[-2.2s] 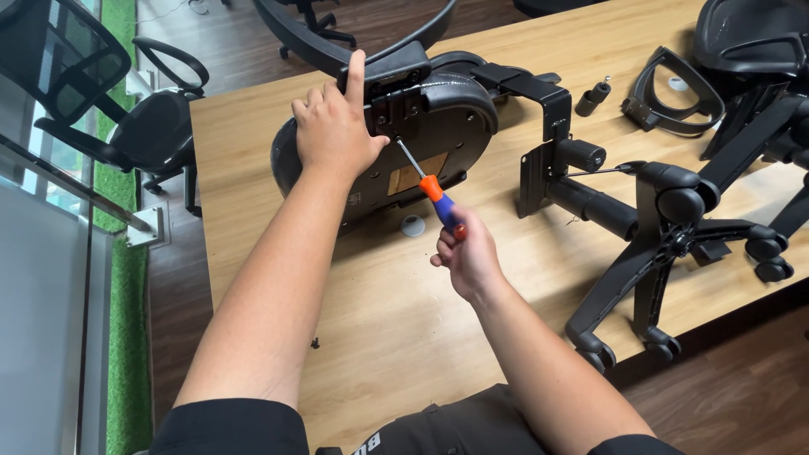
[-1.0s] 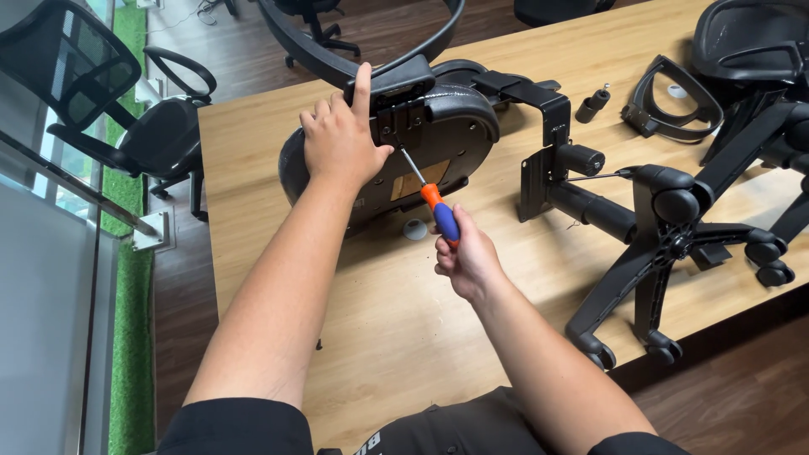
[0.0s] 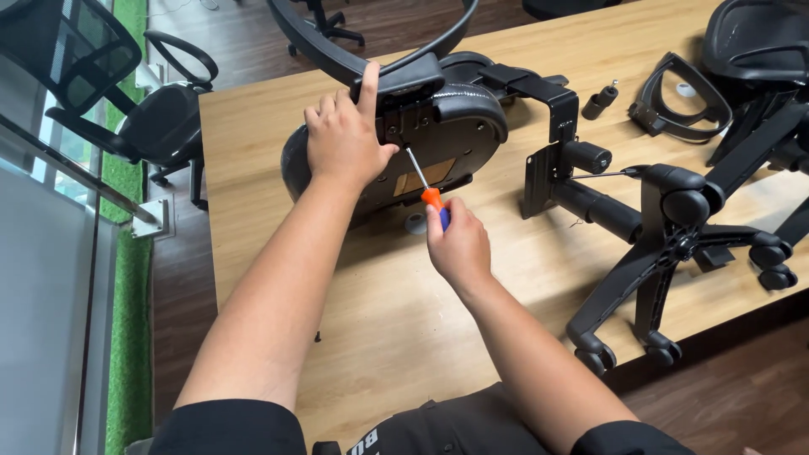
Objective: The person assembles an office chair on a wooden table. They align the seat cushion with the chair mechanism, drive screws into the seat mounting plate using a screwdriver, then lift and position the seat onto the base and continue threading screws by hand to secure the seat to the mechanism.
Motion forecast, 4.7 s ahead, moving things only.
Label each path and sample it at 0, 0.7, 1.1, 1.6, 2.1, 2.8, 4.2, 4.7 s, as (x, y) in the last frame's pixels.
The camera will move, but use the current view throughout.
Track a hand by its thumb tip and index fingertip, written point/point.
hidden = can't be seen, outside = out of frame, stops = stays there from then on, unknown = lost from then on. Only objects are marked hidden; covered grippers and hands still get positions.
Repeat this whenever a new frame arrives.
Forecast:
orange and blue screwdriver: (431, 198) (430, 202) (430, 197) (475, 270) (482, 269) stops
black chair seat with armrests: (402, 157) (398, 156) (401, 153) (404, 147) (416, 142) (405, 146) (402, 150) (402, 164)
black wheeled chair base with mechanism and backrest: (575, 193) (575, 193) (575, 193) (575, 193) (575, 193) (583, 191) (591, 183) (573, 177)
left hand: (394, 152)/(370, 59) (395, 154)/(376, 67) (395, 150)/(377, 61) (396, 145)/(372, 55) (392, 145)/(371, 59) (383, 147)/(363, 55) (363, 178)/(314, 126) (363, 203)/(300, 172)
right hand: (428, 206)/(441, 217) (425, 207)/(432, 223) (431, 197)/(432, 218) (473, 280)/(479, 287) (486, 283)/(492, 278) (544, 204)/(571, 183) (534, 173)/(541, 161) (472, 131)/(455, 103)

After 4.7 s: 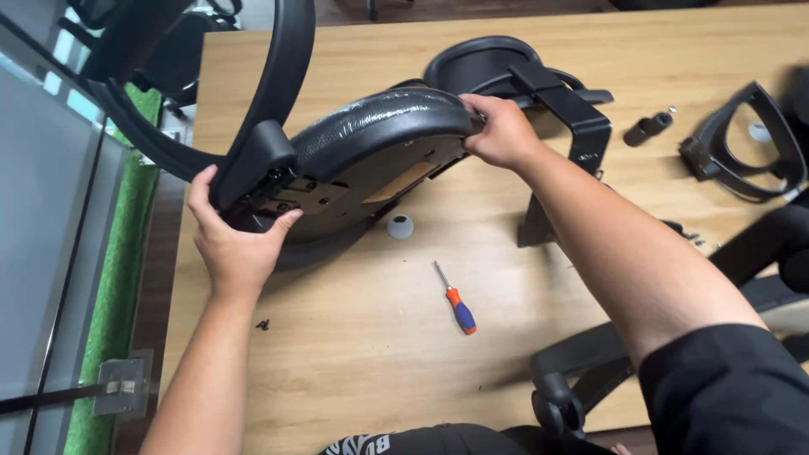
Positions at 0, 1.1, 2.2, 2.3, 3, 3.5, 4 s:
black chair seat with armrests: (360, 171) (354, 188) (364, 181) (364, 183) (371, 190) (347, 200) (318, 208)
black wheeled chair base with mechanism and backrest: (579, 227) (579, 227) (583, 224) (584, 228) (615, 221) (494, 262) (378, 274)
left hand: (298, 212)/(210, 167) (285, 234)/(220, 224) (314, 189)/(283, 141) (315, 187)/(285, 142) (322, 193)/(295, 146) (304, 191)/(275, 146) (300, 195)/(295, 138)
right hand: (465, 142)/(451, 102) (425, 152)/(393, 100) (586, 136)/(627, 121) (590, 142)/(631, 124) (662, 102)/(725, 86) (520, 136)/(579, 114) (359, 152)/(406, 123)

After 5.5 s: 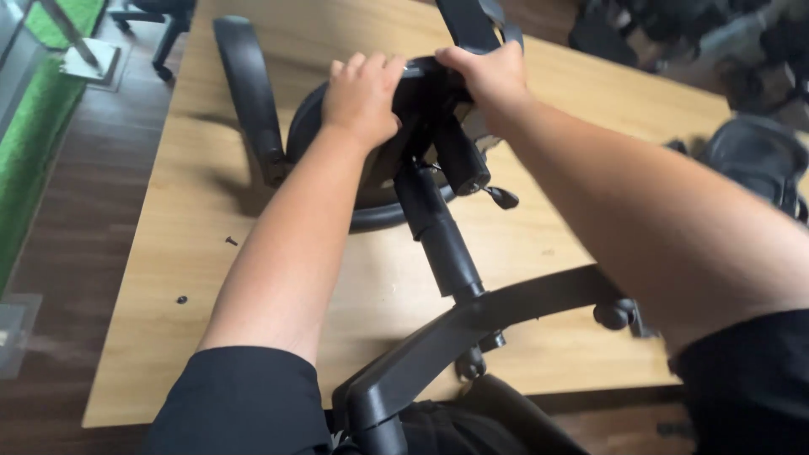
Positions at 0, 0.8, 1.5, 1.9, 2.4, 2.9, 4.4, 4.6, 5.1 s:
black chair seat with armrests: (386, 149) (421, 118) (432, 104) (424, 112) (421, 111) (428, 117) stops
black wheeled chair base with mechanism and backrest: (423, 190) (464, 161) (477, 162) (471, 168) (463, 168) (467, 162) stops
left hand: (393, 117)/(400, 67) (412, 113)/(412, 49) (414, 87)/(425, 39) (418, 92)/(424, 43) (405, 89)/(417, 44) (411, 102)/(427, 53) (405, 97)/(422, 73) stops
right hand: (444, 51)/(467, 57) (460, 62)/(476, 66) (493, 43)/(503, 61) (473, 36)/(462, 57) (512, 33)/(491, 38) (509, 26)/(489, 37) (466, 88)/(487, 42) (464, 90)/(488, 53) (466, 88)/(473, 62)

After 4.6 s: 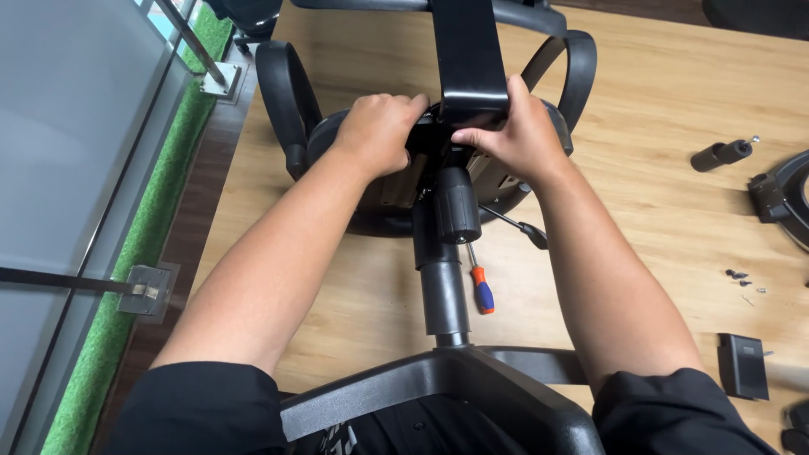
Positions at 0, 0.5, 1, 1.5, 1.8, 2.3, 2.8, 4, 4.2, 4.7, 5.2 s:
black chair seat with armrests: (417, 167) (422, 165) (423, 165) (424, 167) (422, 167) (422, 159) (419, 157) (436, 144) stops
black wheeled chair base with mechanism and backrest: (449, 215) (450, 216) (452, 214) (456, 217) (461, 222) (467, 226) (454, 220) (457, 228) (458, 223) (466, 221) (473, 221)
small black screw: hidden hidden hidden hidden hidden hidden hidden hidden hidden (349, 198) (419, 169)
left hand: (395, 142)/(412, 117) (395, 142)/(413, 117) (394, 142)/(414, 112) (398, 144)/(417, 113) (408, 151)/(421, 107) (404, 135)/(419, 90) (400, 109)/(413, 89) (293, 247)/(276, 238) (294, 256)/(289, 247) (356, 200)/(357, 190) (427, 175)/(425, 161)
right hand: (452, 138)/(486, 91) (452, 137)/(467, 103) (457, 137)/(464, 111) (481, 67)/(479, 105) (503, 64)/(485, 100) (501, 67)/(490, 111) (501, 69)/(483, 88) (512, 80)/(497, 83) (510, 77)/(497, 81) (497, 79)/(483, 93) (507, 78)/(497, 94)

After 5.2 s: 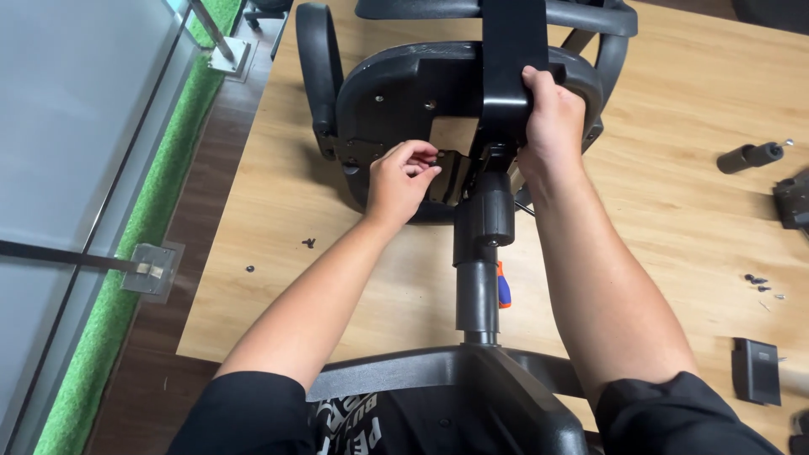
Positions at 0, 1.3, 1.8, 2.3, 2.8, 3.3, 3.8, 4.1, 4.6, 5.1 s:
black chair seat with armrests: (453, 126) (453, 126) (453, 126) (453, 143) (454, 146) (452, 147) stops
left hand: (439, 168)/(437, 153) (447, 157)/(447, 137) (435, 155)/(420, 130) (434, 164)/(446, 60) (434, 154)/(443, 80) (437, 154)/(441, 84) (430, 155)/(441, 85) (431, 153)/(441, 88) stops
right hand: (531, 70)/(518, 87) (541, 68)/(529, 90) (539, 58)/(522, 82) (541, 62)/(523, 81) (539, 56)/(525, 79) (531, 56)/(519, 81) (525, 56)/(512, 86) (522, 54)/(513, 84) (529, 59)/(515, 83) (527, 60)/(514, 91)

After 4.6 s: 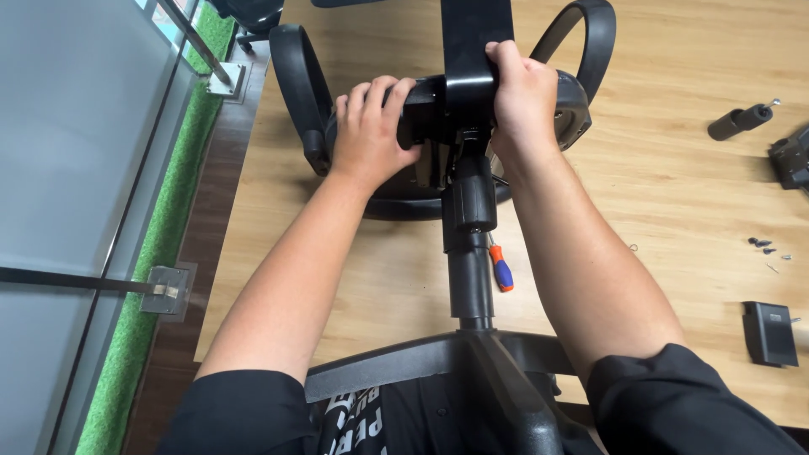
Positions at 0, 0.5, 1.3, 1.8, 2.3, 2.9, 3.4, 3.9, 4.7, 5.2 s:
black chair seat with armrests: (432, 142) (437, 143) (438, 141) (436, 144) (434, 145) (432, 145) (430, 153) (424, 152) (421, 155) (417, 153)
right hand: (496, 45)/(486, 71) (495, 46)/(486, 78) (473, 50)/(480, 73) (500, 36)/(491, 84) (499, 33)/(490, 80) (501, 33)/(494, 83) (497, 24)/(485, 67) (482, 26)/(490, 57) (451, 28)/(470, 57) (458, 27)/(471, 56)

